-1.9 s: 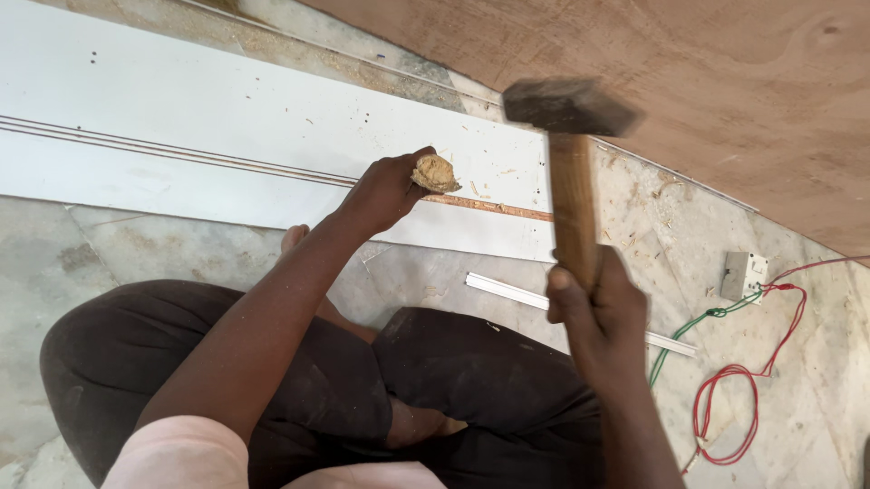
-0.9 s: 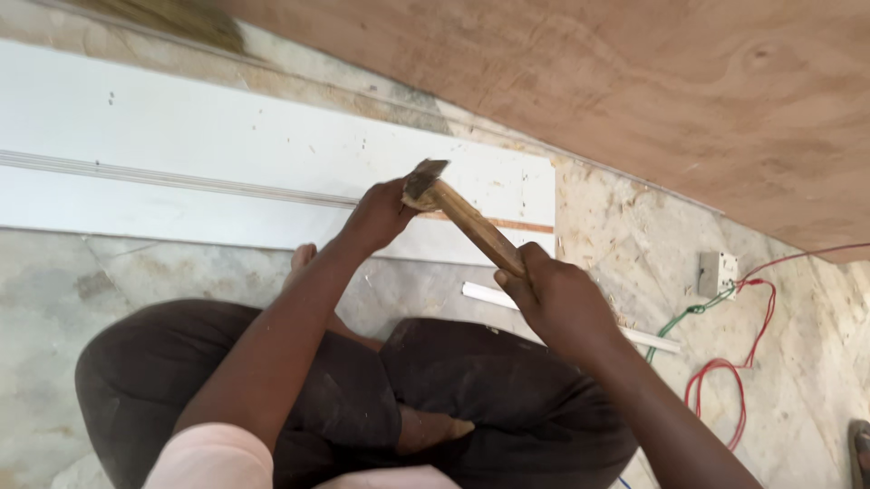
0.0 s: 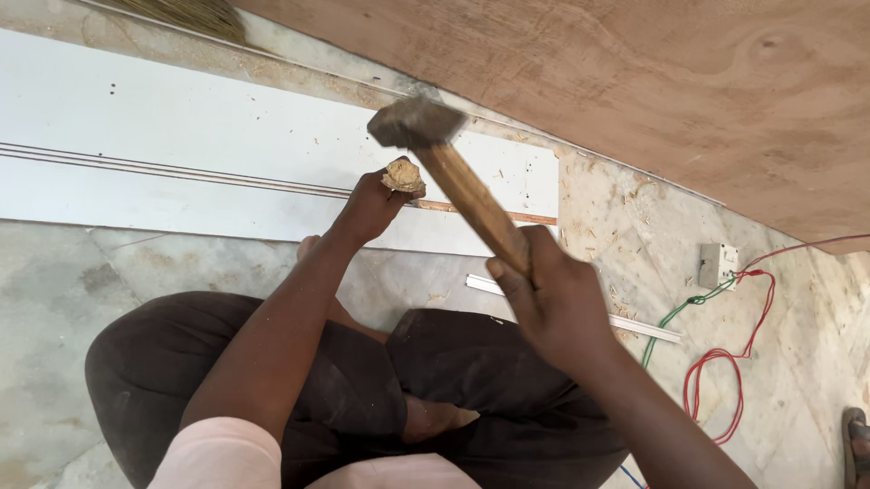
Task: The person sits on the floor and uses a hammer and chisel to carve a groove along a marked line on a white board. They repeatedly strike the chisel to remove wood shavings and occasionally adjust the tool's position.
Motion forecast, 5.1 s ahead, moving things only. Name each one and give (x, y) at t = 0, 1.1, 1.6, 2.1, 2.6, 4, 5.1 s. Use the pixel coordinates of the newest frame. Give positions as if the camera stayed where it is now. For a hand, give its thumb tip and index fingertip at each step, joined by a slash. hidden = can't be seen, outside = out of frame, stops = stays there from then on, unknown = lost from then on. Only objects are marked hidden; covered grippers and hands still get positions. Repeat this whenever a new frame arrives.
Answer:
wooden-handled hammer: (472, 198) (479, 168) (441, 173) (411, 185) (400, 191) (570, 197) (513, 204)
chisel with frayed wooden handle: (404, 183) (387, 170) (392, 177) (372, 181) (382, 172) (384, 173) (381, 179)
left hand: (412, 188)/(414, 185) (402, 177)/(403, 176) (404, 185)/(400, 182) (400, 186)/(397, 180) (400, 189)/(403, 176) (406, 176)/(396, 172) (404, 178)/(397, 182)
right hand: (495, 265)/(517, 255) (502, 237)/(527, 240) (485, 237)/(513, 226) (461, 245)/(490, 224) (415, 223)/(443, 205) (572, 220)/(555, 234) (518, 232)/(517, 253)

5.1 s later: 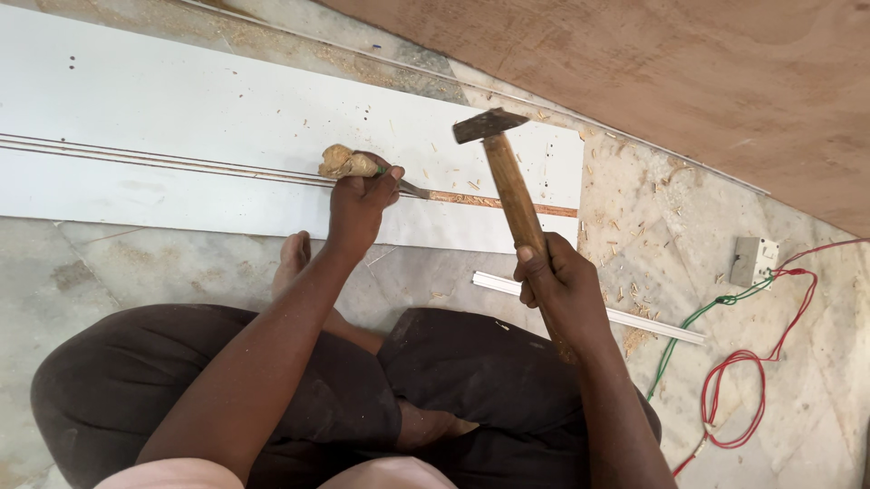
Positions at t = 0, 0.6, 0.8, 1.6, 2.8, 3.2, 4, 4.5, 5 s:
wooden-handled hammer: (518, 211) (396, 206) (352, 198) (560, 207) (555, 199) (564, 200) (572, 244) (583, 226) (511, 236)
chisel with frayed wooden handle: (372, 173) (377, 166) (384, 163) (376, 151) (390, 166) (418, 167) (427, 161) (423, 159) (422, 169)
left hand: (397, 172)/(390, 176) (403, 181)/(398, 173) (411, 182)/(405, 174) (409, 164)/(389, 176) (405, 179)/(399, 175) (417, 178)/(410, 149) (435, 179)/(417, 159) (429, 178)/(404, 168) (434, 182)/(415, 170)
right hand: (521, 245)/(520, 265) (419, 243)/(452, 223) (397, 245)/(429, 214) (555, 231)/(541, 239) (553, 221)/(531, 235) (571, 268)/(562, 264) (562, 291)/(572, 284) (543, 280)/(563, 278) (540, 281)/(562, 282)

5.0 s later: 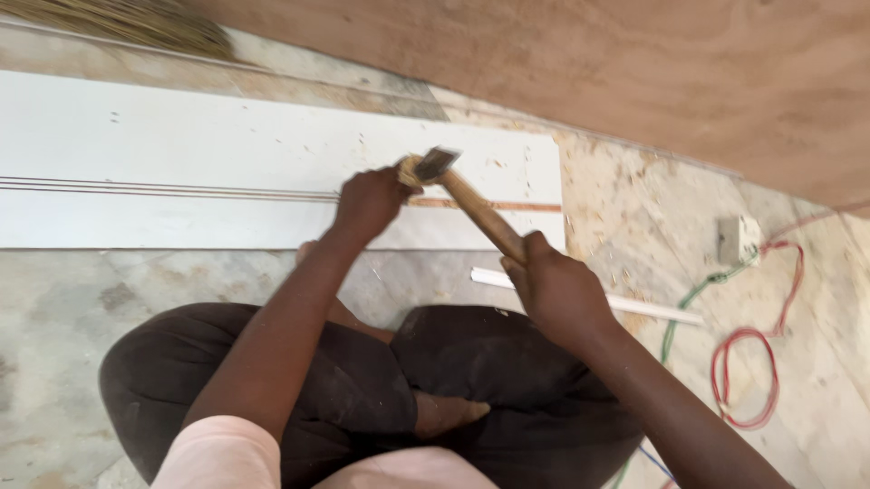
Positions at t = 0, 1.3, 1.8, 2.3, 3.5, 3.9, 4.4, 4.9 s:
wooden-handled hammer: (483, 215) (508, 184) (478, 183) (510, 200) (465, 236) (476, 218) (509, 202) (497, 206)
chisel with frayed wooden handle: (409, 179) (395, 178) (352, 183) (389, 167) (388, 201) (364, 189) (386, 183) (394, 193)
left hand: (421, 189)/(404, 182) (401, 191)/(386, 192) (367, 186)/(369, 187) (397, 180)/(395, 175) (390, 206)/(394, 186) (373, 199)/(373, 188) (389, 191)/(384, 188) (391, 203)/(391, 184)
right hand: (511, 248)/(533, 249) (522, 257)/(549, 244) (508, 245)/(533, 243) (515, 244)/(522, 259) (497, 276)/(516, 258) (507, 263)/(531, 259) (519, 246)/(529, 262) (511, 251)/(519, 265)

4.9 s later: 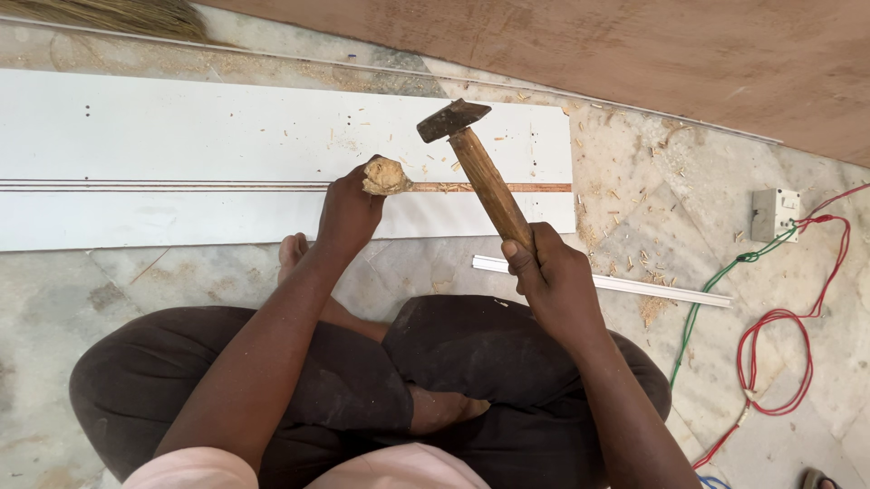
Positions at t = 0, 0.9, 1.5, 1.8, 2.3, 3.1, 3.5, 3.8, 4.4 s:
wooden-handled hammer: (491, 193) (474, 172) (549, 186) (604, 186) (569, 224) (537, 263) (620, 253) (553, 251) (546, 248)
chisel with frayed wooden handle: (386, 178) (337, 156) (425, 142) (489, 149) (491, 174) (490, 174) (470, 141) (455, 142) (434, 148)
left hand: (383, 189)/(382, 168) (360, 165)/(358, 161) (432, 169)/(437, 155) (478, 162)/(481, 165) (477, 190)/(492, 167) (467, 190)/(484, 169) (467, 163)/(467, 141) (460, 164)/(454, 144) (417, 159)/(431, 129)
right hand: (505, 243)/(516, 256) (501, 235)/(526, 239) (549, 222)/(539, 241) (597, 212)/(571, 225) (563, 239)/(537, 248) (536, 271)/(526, 275) (594, 268)/(578, 263) (544, 262)/(526, 263) (536, 262)/(521, 262)

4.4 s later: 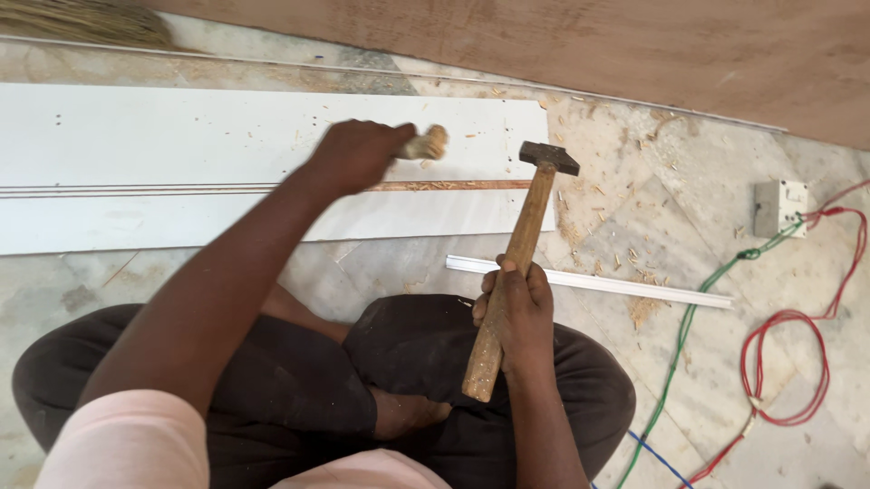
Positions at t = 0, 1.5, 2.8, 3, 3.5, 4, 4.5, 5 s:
wooden-handled hammer: (521, 247) (485, 251) (481, 255) (480, 256) (449, 226) (415, 213) (442, 175) (392, 222)
chisel with frayed wooden handle: (411, 147) (320, 152) (326, 157) (328, 160) (344, 162) (343, 154) (316, 152) (340, 163)
left hand: (393, 158)/(407, 127) (348, 167)/(337, 161) (351, 171)/(346, 168) (356, 174)/(344, 167) (360, 176)/(350, 155) (361, 172)/(349, 157) (344, 166)/(338, 164) (360, 177)/(352, 154)
right hand: (509, 262)/(497, 262) (471, 261)/(470, 269) (468, 266)/(467, 274) (466, 266)/(466, 275) (445, 293)/(465, 272) (433, 279)/(456, 259) (443, 270)/(476, 235) (417, 285)/(439, 256)

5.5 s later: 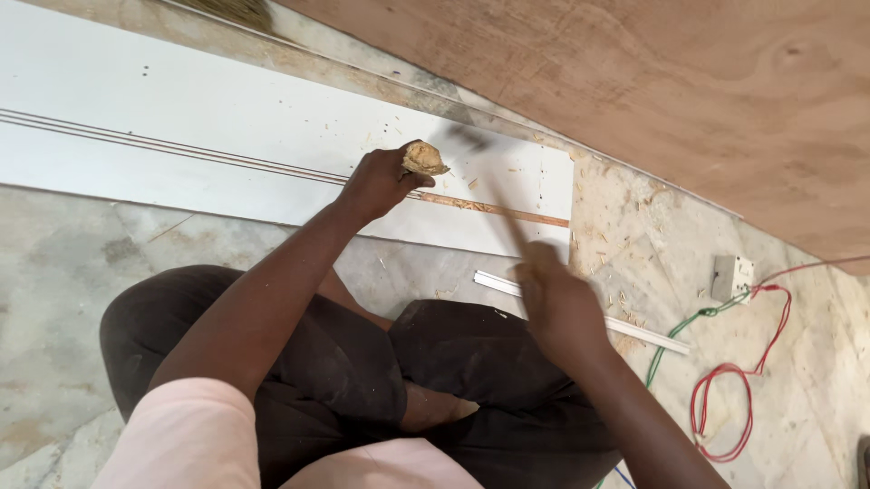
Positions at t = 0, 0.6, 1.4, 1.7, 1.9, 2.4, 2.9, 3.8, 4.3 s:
wooden-handled hammer: (508, 224) (509, 225) (563, 234) (525, 245) (519, 243) (537, 227) (691, 193) (479, 230) (458, 204)
chisel with frayed wooden handle: (420, 164) (418, 179) (371, 136) (409, 163) (416, 167) (427, 176) (424, 178) (414, 174) (400, 168)
left hand: (431, 183)/(421, 161) (433, 187)/(425, 168) (391, 145)/(389, 141) (429, 181)/(420, 172) (431, 186)/(422, 178) (437, 192)/(434, 173) (433, 197)/(423, 183) (428, 191)/(424, 184) (421, 184)/(414, 174)
right hand: (526, 270)/(540, 265) (520, 270)/(535, 263) (557, 284)/(563, 291) (526, 292)/(534, 306) (520, 293)/(529, 305) (533, 287)/(548, 282) (604, 291)/(619, 278) (505, 278)/(527, 268) (482, 256)/(508, 255)

